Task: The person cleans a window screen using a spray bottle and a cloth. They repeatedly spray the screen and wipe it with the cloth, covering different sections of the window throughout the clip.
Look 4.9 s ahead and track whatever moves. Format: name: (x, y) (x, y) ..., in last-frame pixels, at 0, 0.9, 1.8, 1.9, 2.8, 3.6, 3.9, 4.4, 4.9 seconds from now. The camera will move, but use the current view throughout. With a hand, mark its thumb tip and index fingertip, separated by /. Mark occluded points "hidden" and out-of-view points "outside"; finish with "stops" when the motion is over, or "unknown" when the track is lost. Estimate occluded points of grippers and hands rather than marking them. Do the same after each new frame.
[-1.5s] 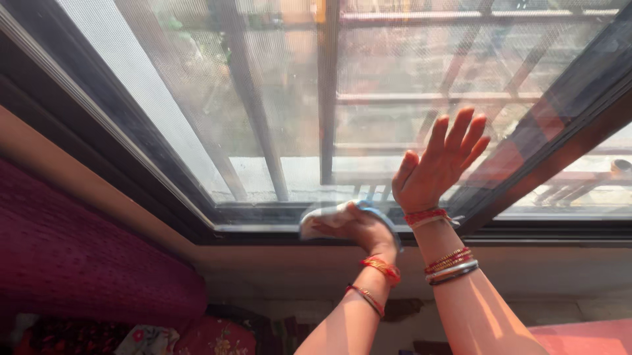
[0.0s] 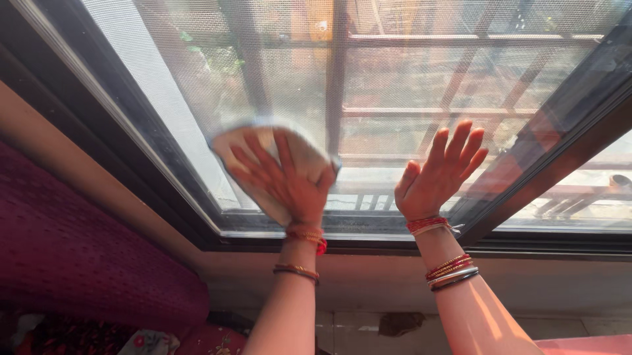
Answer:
white cloth with blue trim: (272, 166) (110, 76) (99, 85) (106, 96) (135, 115) (111, 77) (187, 190) (108, 67) (202, 199)
left hand: (338, 159)/(279, 128) (166, 79)/(85, 11) (144, 63)/(107, 54) (161, 83)/(81, 42) (198, 130)/(125, 80) (187, 103)/(103, 45) (232, 192)/(189, 161) (173, 75)/(86, 7) (240, 207)/(201, 177)
right hand: (415, 159)/(447, 127) (325, 122)/(357, 83) (298, 121)/(323, 83) (297, 121)/(323, 79) (192, 109)/(205, 56) (188, 108)/(202, 54) (189, 108)/(202, 53) (192, 106)/(209, 51) (186, 108)/(201, 53)

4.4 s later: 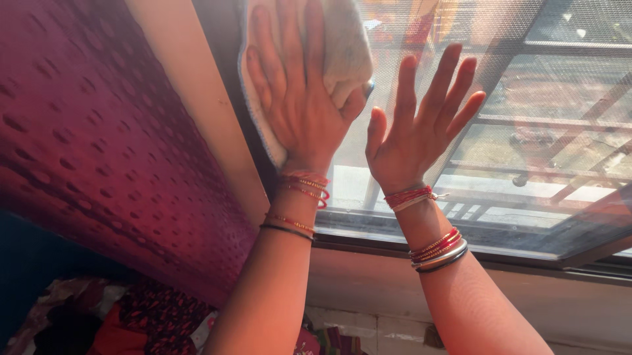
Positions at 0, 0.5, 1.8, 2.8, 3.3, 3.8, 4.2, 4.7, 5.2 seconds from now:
white cloth with blue trim: (308, 64) (311, 191) (304, 68) (318, 61) (365, 57) (413, 82) (374, 83) (332, 159) (334, 192)
left hand: (360, 75)/(310, 10) (343, 203)/(315, 170) (360, 84)/(306, 25) (380, 67)/(323, 2) (395, 87)/(371, 20) (276, 99)/(271, 47) (280, 118)/(258, 57) (298, 125)/(285, 65) (318, 129)/(289, 84)
right hand: (378, 105)/(411, 56) (373, 107)/(405, 57) (375, 105)/(408, 55) (400, 116)/(439, 64) (369, 108)/(370, 41) (412, 87)/(449, 42) (329, 81)/(365, 43) (307, 159)/(306, 134) (315, 197)/(310, 176)

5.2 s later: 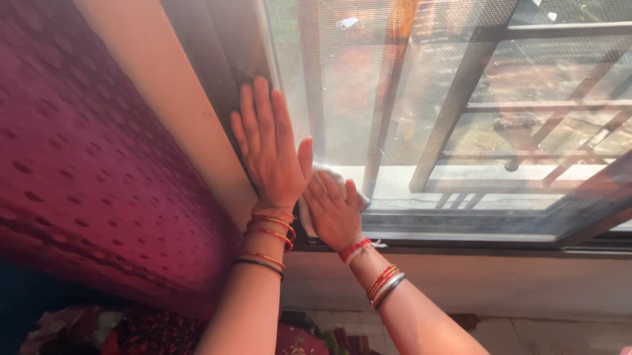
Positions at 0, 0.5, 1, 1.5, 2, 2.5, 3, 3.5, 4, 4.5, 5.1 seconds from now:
white cloth with blue trim: (331, 195) (344, 142) (378, 120) (443, 101) (441, 146) (477, 173) (489, 196) (501, 206) (524, 170) (569, 164) (587, 140)
left hand: (309, 135)/(274, 92) (328, 169)/(281, 120) (331, 164)/(282, 117) (360, 112)/(322, 68) (354, 111)/(324, 66) (350, 112)/(314, 68) (351, 113)/(317, 69) (350, 112)/(316, 69) (347, 107)/(313, 61) (453, 156)/(453, 118) (448, 155)/(443, 119)
right hand: (313, 203)/(304, 182) (325, 163)/(331, 133) (360, 133)/(366, 96) (410, 121)/(437, 81) (409, 159)/(445, 128) (447, 171)/(505, 161) (493, 179)/(539, 187) (508, 189)/(549, 191) (508, 163)/(568, 162) (554, 158)/(618, 163) (556, 141)/outside

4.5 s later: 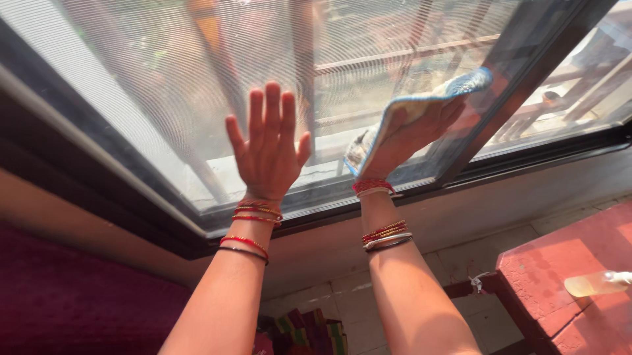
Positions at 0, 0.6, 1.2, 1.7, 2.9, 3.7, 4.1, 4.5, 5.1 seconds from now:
white cloth with blue trim: (413, 110) (413, 86) (423, 100) (422, 145) (430, 137) (351, 97) (427, 79) (430, 70) (484, 99)
left hand: (305, 128)/(285, 89) (300, 127)/(278, 92) (303, 130)/(282, 93) (302, 130)/(280, 93) (302, 130)/(280, 93) (297, 135)/(275, 98) (305, 137)/(284, 101) (382, 134)/(368, 92) (409, 128)/(394, 92)
right hand: (400, 107)/(447, 101) (389, 93)/(445, 76) (406, 97)/(459, 91) (415, 121)/(454, 121) (430, 121)/(462, 117) (332, 111)/(370, 62) (394, 69)/(461, 43) (388, 100)/(421, 58) (462, 106)/(498, 73)

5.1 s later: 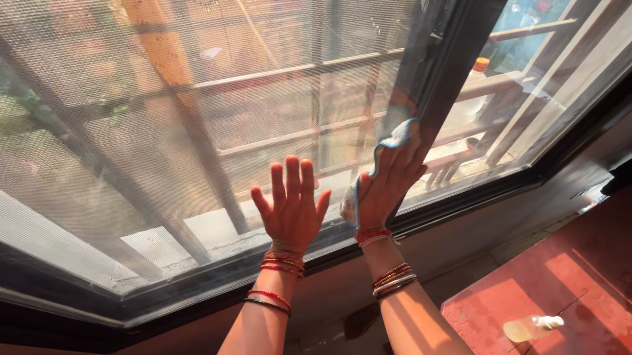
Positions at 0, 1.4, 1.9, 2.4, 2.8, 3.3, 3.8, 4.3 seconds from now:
white cloth with blue trim: (383, 163) (403, 139) (443, 92) (445, 86) (430, 125) (441, 115) (439, 114) (415, 171)
left hand: (328, 189)/(303, 159) (327, 180)/(302, 152) (378, 140)/(358, 107) (380, 140)/(356, 107) (379, 143)/(357, 110) (379, 147)/(356, 114) (376, 145)/(353, 114) (374, 145)/(352, 114)
right hand: (365, 171)/(392, 138) (386, 138)/(414, 102) (427, 105)/(443, 63) (425, 94)/(446, 53) (411, 133)/(427, 97) (423, 122)/(443, 84) (422, 126)/(440, 89) (397, 176)/(418, 150)

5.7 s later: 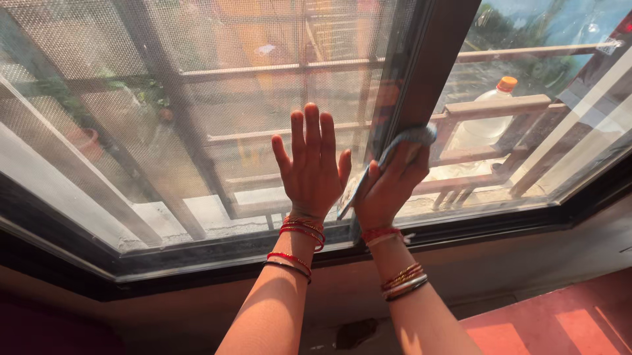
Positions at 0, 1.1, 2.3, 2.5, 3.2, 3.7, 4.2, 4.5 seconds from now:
white cloth with blue trim: (390, 160) (377, 180) (377, 190) (377, 185) (368, 220) (379, 199) (361, 237) (374, 199)
right hand: (375, 162)/(410, 137) (366, 183)/(397, 159) (364, 193)/(406, 172) (367, 185)/(409, 167) (359, 220)/(393, 205) (368, 197)/(408, 185) (358, 231)/(391, 219) (355, 201)/(395, 188)

